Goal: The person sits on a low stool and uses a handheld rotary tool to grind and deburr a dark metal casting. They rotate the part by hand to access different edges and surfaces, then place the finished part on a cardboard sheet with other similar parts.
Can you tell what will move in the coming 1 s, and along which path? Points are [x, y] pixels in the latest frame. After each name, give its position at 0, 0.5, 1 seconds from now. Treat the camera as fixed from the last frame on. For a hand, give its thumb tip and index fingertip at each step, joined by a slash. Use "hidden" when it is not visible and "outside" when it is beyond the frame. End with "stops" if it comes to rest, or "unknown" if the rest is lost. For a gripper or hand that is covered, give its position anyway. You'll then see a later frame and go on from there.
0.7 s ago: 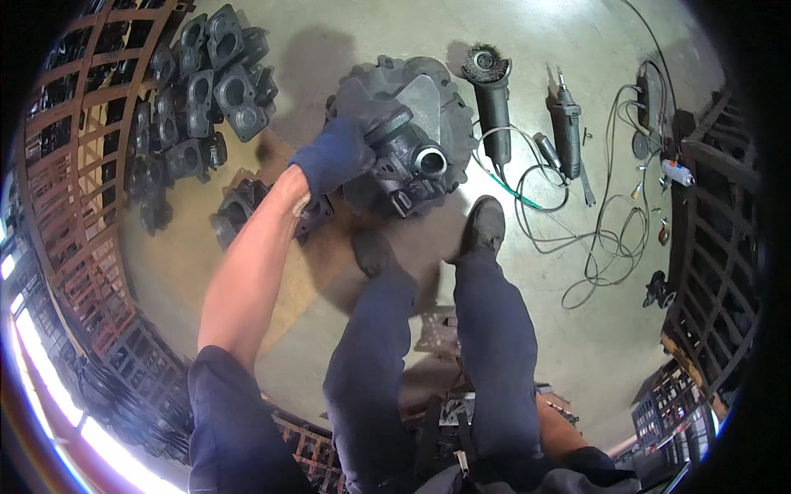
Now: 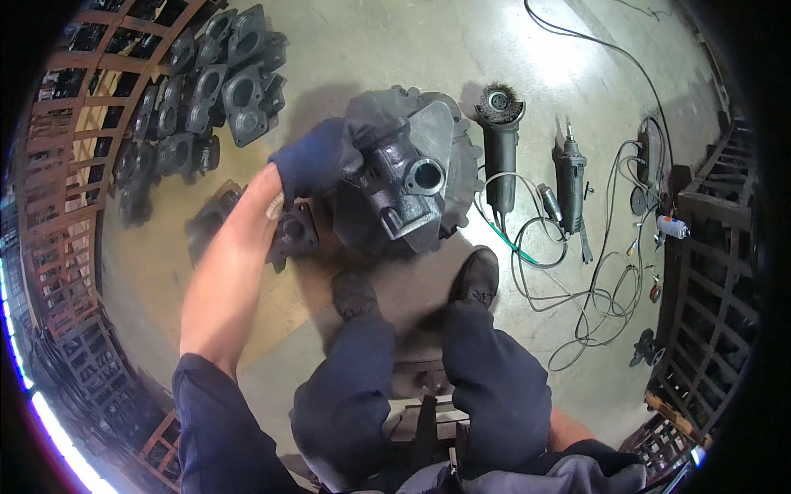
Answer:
left hand: [351, 160]/[374, 147] [330, 163]/[320, 133] [373, 191]/[380, 162]
right hand: [491, 370]/[491, 368] [548, 212]/[550, 208] [490, 162]/[500, 165]

